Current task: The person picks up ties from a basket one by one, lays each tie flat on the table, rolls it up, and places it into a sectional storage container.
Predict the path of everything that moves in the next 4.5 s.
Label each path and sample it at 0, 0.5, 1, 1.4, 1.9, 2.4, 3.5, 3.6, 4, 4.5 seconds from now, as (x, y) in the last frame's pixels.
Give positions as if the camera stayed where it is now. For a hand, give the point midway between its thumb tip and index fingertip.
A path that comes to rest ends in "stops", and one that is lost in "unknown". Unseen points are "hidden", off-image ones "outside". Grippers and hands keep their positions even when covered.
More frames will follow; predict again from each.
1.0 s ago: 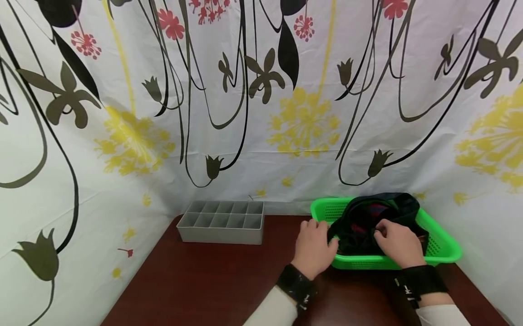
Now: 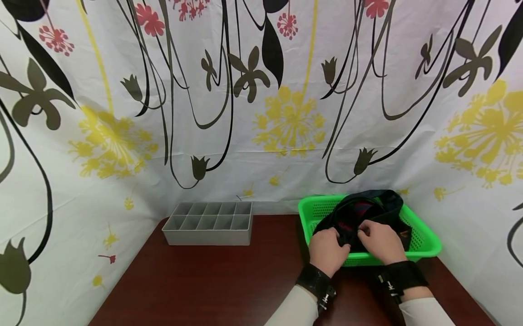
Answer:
dark teal necktie: (374, 208) (360, 213) (334, 228) (305, 212) (295, 222) (245, 301) (254, 284) (253, 283) (253, 282) (264, 283)
left hand: (347, 244) (342, 221) (321, 227) (232, 208) (174, 227) (140, 260) (145, 260) (144, 260) (145, 259) (149, 259)
right hand: (363, 233) (346, 226) (354, 224) (388, 211) (412, 207) (341, 286) (353, 277) (351, 278) (361, 292) (380, 279)

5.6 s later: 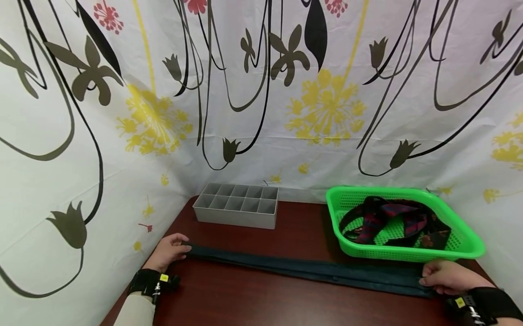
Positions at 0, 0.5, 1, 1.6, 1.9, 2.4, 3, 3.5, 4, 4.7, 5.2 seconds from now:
dark teal necktie: (306, 270) (321, 270) (323, 271) (328, 272) (332, 273) (334, 273) (342, 274) (345, 274) (345, 274) (343, 273) (348, 274)
left hand: (192, 247) (202, 249) (205, 249) (207, 248) (208, 248) (211, 242) (230, 260) (232, 264) (231, 265) (226, 262) (243, 260)

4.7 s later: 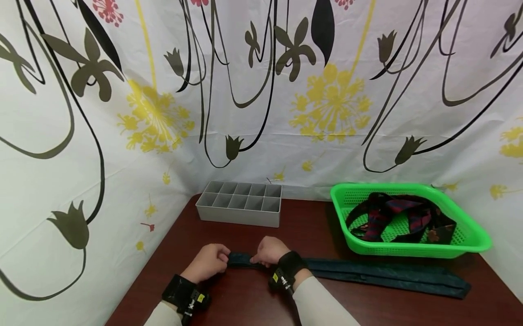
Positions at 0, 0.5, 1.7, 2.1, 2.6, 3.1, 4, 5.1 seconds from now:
dark teal necktie: (350, 272) (355, 272) (359, 272) (362, 272) (369, 274) (381, 274) (379, 275) (318, 270)
left hand: (230, 261) (248, 259) (252, 263) (258, 261) (280, 256) (290, 265) (292, 260) (318, 273)
right hand: (259, 265) (260, 264) (278, 264) (280, 264) (287, 263) (305, 260) (312, 267) (334, 278)

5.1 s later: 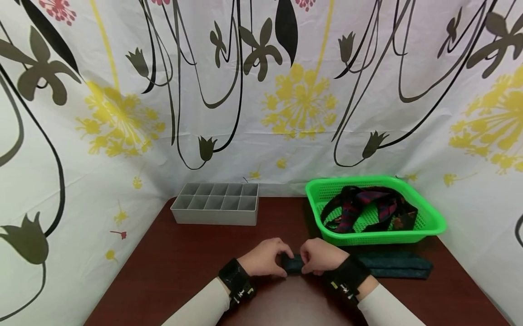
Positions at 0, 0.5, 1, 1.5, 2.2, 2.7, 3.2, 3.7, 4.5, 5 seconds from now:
dark teal necktie: (293, 264) (282, 259) stops
left hand: (293, 268) (284, 262) stops
right hand: (307, 271) (290, 264) (290, 264) (289, 264) (293, 263) (294, 264) (293, 263) (294, 265) (291, 260) (290, 261)

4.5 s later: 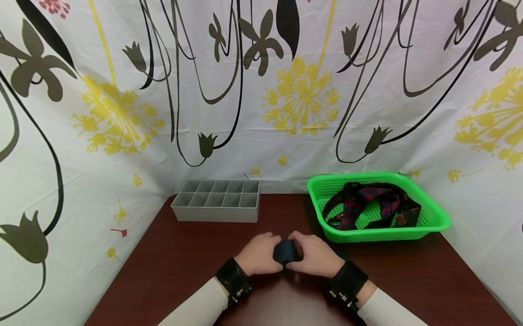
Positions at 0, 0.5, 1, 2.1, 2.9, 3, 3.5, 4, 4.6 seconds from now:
dark teal necktie: (285, 253) (285, 253) (285, 253) (287, 253) (288, 252) (287, 251) (287, 244) (284, 247) (262, 222)
left hand: (284, 260) (285, 260) (287, 260) (285, 261) (286, 258) (286, 257) (286, 243) (284, 238) (258, 217)
right hand: (292, 258) (292, 258) (291, 258) (296, 259) (298, 259) (295, 258) (297, 255) (291, 249) (293, 236)

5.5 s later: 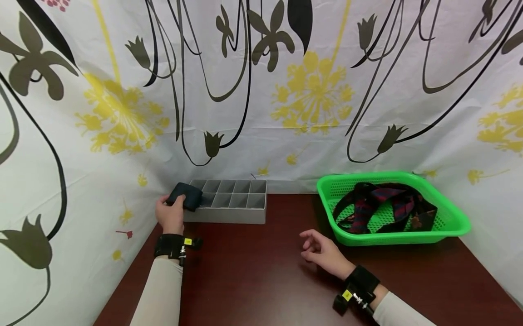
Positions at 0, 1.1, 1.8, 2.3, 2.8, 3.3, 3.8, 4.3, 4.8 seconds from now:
left hand: (178, 195) (184, 198) (189, 201) (173, 192) (249, 205) (335, 236) (364, 232) (365, 235) (358, 206)
right hand: (304, 247) (304, 252) (304, 253) (303, 253) (356, 214) (375, 218) (375, 219) (374, 218) (362, 217)

